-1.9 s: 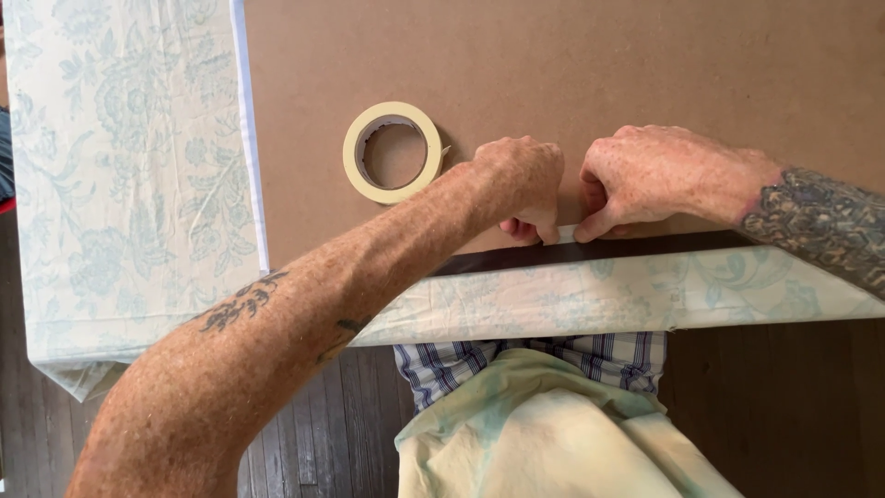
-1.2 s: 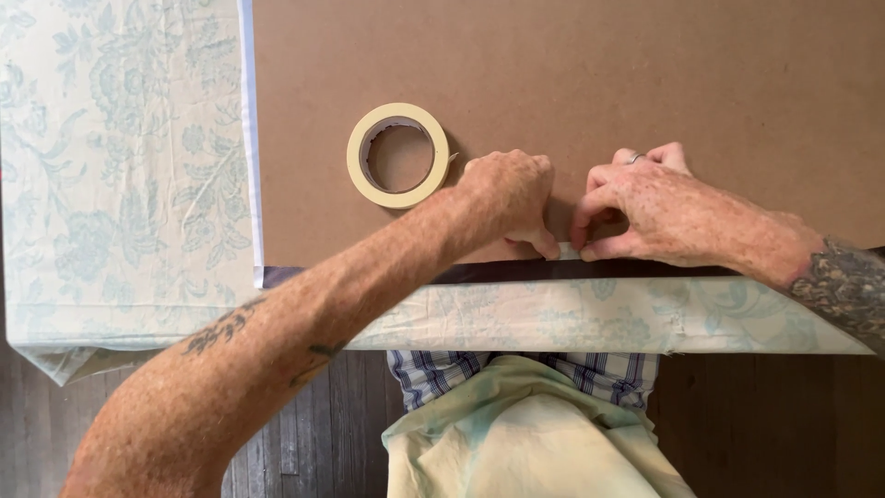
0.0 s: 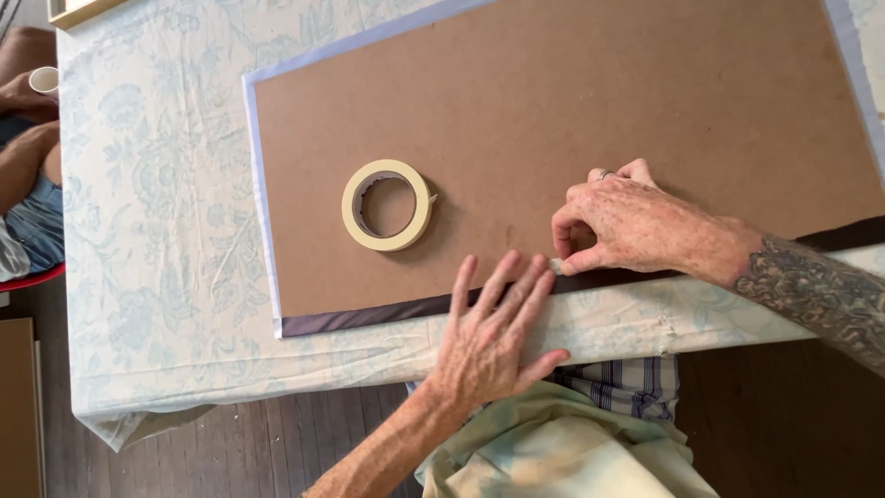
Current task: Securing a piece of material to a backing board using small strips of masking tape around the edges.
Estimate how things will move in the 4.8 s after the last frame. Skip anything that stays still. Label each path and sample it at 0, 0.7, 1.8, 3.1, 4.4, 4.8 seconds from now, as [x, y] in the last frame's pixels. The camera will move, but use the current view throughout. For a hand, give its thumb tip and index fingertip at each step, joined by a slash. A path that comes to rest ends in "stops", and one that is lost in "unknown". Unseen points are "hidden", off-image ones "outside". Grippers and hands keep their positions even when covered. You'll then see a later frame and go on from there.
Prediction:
left hand: [569, 349]/[553, 269] [575, 352]/[544, 273] [582, 402]/[542, 282] [558, 339]/[535, 272] [552, 340]/[527, 274] [413, 246]/[388, 201]
right hand: [566, 277]/[573, 264] [572, 252]/[577, 241] [617, 281]/[581, 259] [606, 295]/[578, 270] [609, 276]/[573, 261] [469, 230]/[448, 195]

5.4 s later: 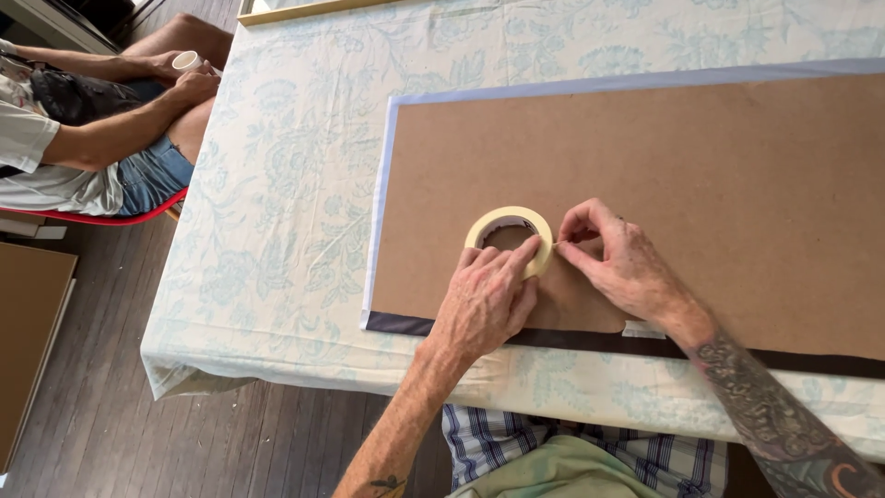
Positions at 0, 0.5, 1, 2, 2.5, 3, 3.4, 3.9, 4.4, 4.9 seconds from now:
roll of masking tape: [509, 242] [505, 245] [505, 243] [504, 241] [504, 242] [505, 244] [506, 252] [462, 229] [457, 222] [452, 234]
small strip of masking tape: hidden [576, 251] [582, 250] [578, 248] [577, 250] [554, 247] [558, 249] [646, 265] [711, 171] [630, 54]
left hand: [534, 284]/[541, 240] [551, 268]/[563, 247] [559, 260]/[561, 252] [555, 257]/[557, 251] [556, 255]/[556, 251] [542, 257]/[547, 253] [538, 257]/[554, 255] [511, 232]/[514, 214] [514, 220]/[500, 186] [626, 35]/[630, 60]
right hand: [558, 252]/[559, 234] [593, 256]/[591, 230] [562, 260]/[563, 242] [565, 255]/[562, 241] [562, 255]/[561, 241] [555, 251]/[551, 244] [561, 259]/[559, 253] [633, 272]/[632, 238] [722, 185]/[723, 167] [640, 61]/[639, 49]

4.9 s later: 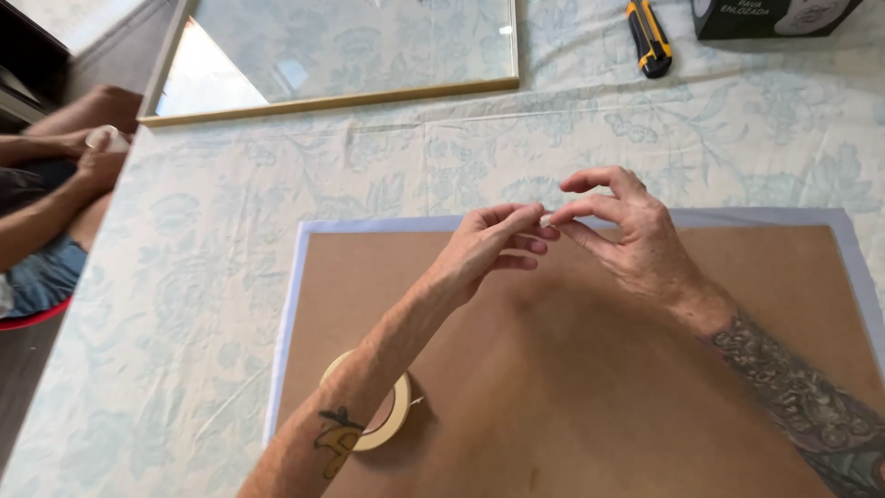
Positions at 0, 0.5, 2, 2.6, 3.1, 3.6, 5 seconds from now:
small strip of masking tape: [548, 219] [534, 194] [551, 209] [554, 206] [554, 206] [548, 204] [547, 205]
dark fabric sheet with pale blue reverse: [574, 221] [574, 221] [559, 222] [559, 222] [557, 221] stops
left hand: [541, 204]/[550, 217] [527, 202]/[533, 188] [533, 223]/[535, 219] [536, 227]/[537, 216] [536, 223]/[541, 214] [518, 214]/[530, 218] [519, 217]/[530, 221]
right hand: [558, 228]/[556, 218] [541, 196]/[538, 186] [554, 199]/[559, 204] [564, 187]/[562, 191] [558, 198]/[558, 203] stops

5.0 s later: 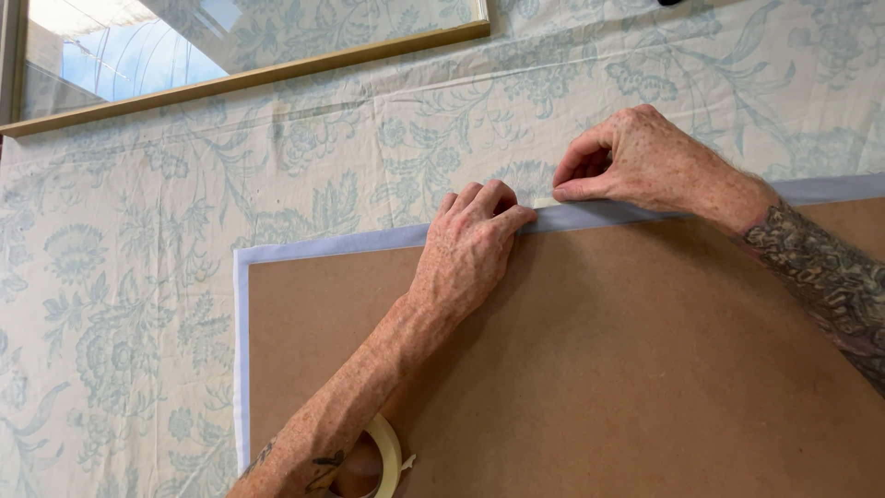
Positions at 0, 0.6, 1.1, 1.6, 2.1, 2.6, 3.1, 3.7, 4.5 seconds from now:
small strip of masking tape: [545, 201] [554, 201] [565, 205] [556, 205] [556, 206] [535, 220] [535, 220] [543, 206] [566, 248]
dark fabric sheet with pale blue reverse: [556, 219] [577, 217] [565, 227] [565, 227] [558, 227] [537, 238] [537, 238] [546, 221] [566, 245]
left hand: [510, 218]/[524, 220] [590, 282]/[557, 211] [588, 287]/[555, 208] [559, 262]/[532, 214] [537, 260]/[529, 208] outside [491, 225]/[490, 192] [527, 210]/[529, 198] [552, 236]/[544, 239]
right hand: [554, 194]/[555, 191] [552, 193]/[555, 188] [582, 224]/[565, 203] [590, 219]/[575, 209] [601, 216]/[583, 199] [808, 334]/[679, 355] [581, 209]/[568, 191] [564, 206]/[554, 205] [571, 238]/[576, 228]

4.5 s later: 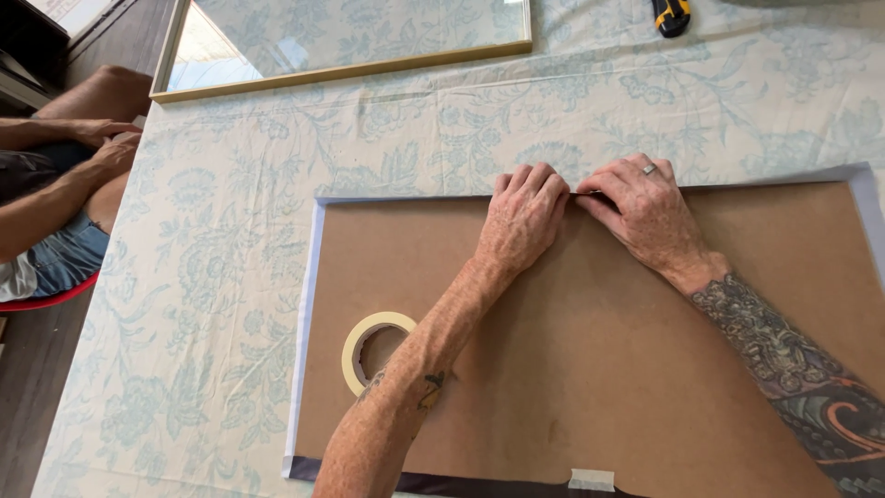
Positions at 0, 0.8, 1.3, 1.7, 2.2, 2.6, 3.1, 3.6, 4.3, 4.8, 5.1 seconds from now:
small strip of masking tape: [574, 194] [570, 207] [570, 208] [569, 216] [573, 213] [579, 202] [576, 204] [571, 198] [571, 197] [566, 203] [566, 205]
dark fabric sheet with pale blue reverse: [574, 191] [570, 196] [571, 200] [566, 209] [570, 208] [572, 200] [570, 204] [565, 197] stops
left hand: [565, 197]/[559, 198] [564, 213]/[557, 213] [559, 215]/[556, 217] [591, 481]/[596, 418] [576, 476]/[602, 410] outside/[600, 453] outside/[597, 434] [582, 370]/[591, 333] [559, 210]/[559, 209] [557, 212]/[559, 210] [561, 222]/[560, 209]
right hand: [579, 198]/[584, 190] [585, 209]/[588, 208] [580, 215]/[586, 208] [577, 211]/[590, 208] [581, 204]/[589, 205] [586, 201]/[585, 194] [587, 199]/[584, 199] [583, 196]/[582, 193] [586, 205]/[584, 202] stops

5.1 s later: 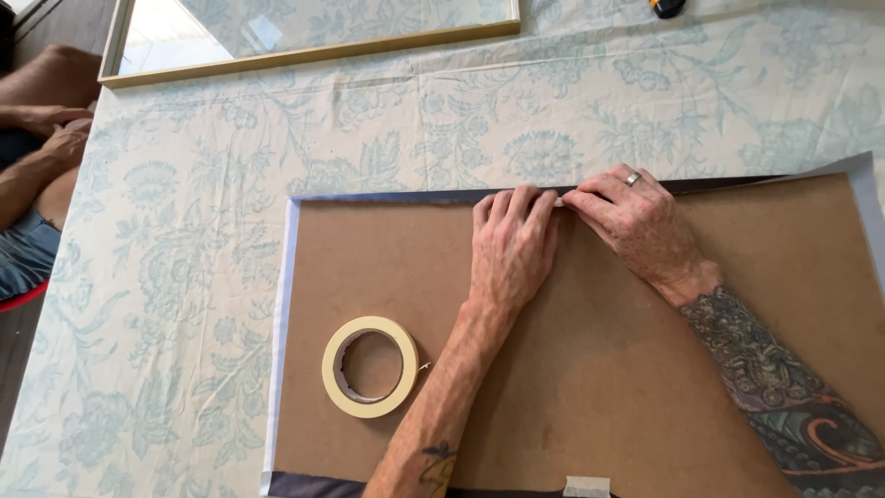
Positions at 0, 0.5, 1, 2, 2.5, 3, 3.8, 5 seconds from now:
left hand: [553, 218]/[551, 205] [558, 225]/[550, 202] [550, 215]/[550, 190] [545, 209]/[550, 205] [547, 213]/[551, 205] [545, 218]/[551, 208] [533, 227]/[543, 214] [532, 271]/[548, 211]
right hand: [574, 204]/[574, 202] [574, 199]/[573, 202] [573, 203]/[569, 199] [583, 198]/[582, 202] [580, 199]/[573, 201] [578, 202]/[572, 202] [584, 212]/[577, 211] [596, 238]/[561, 203]

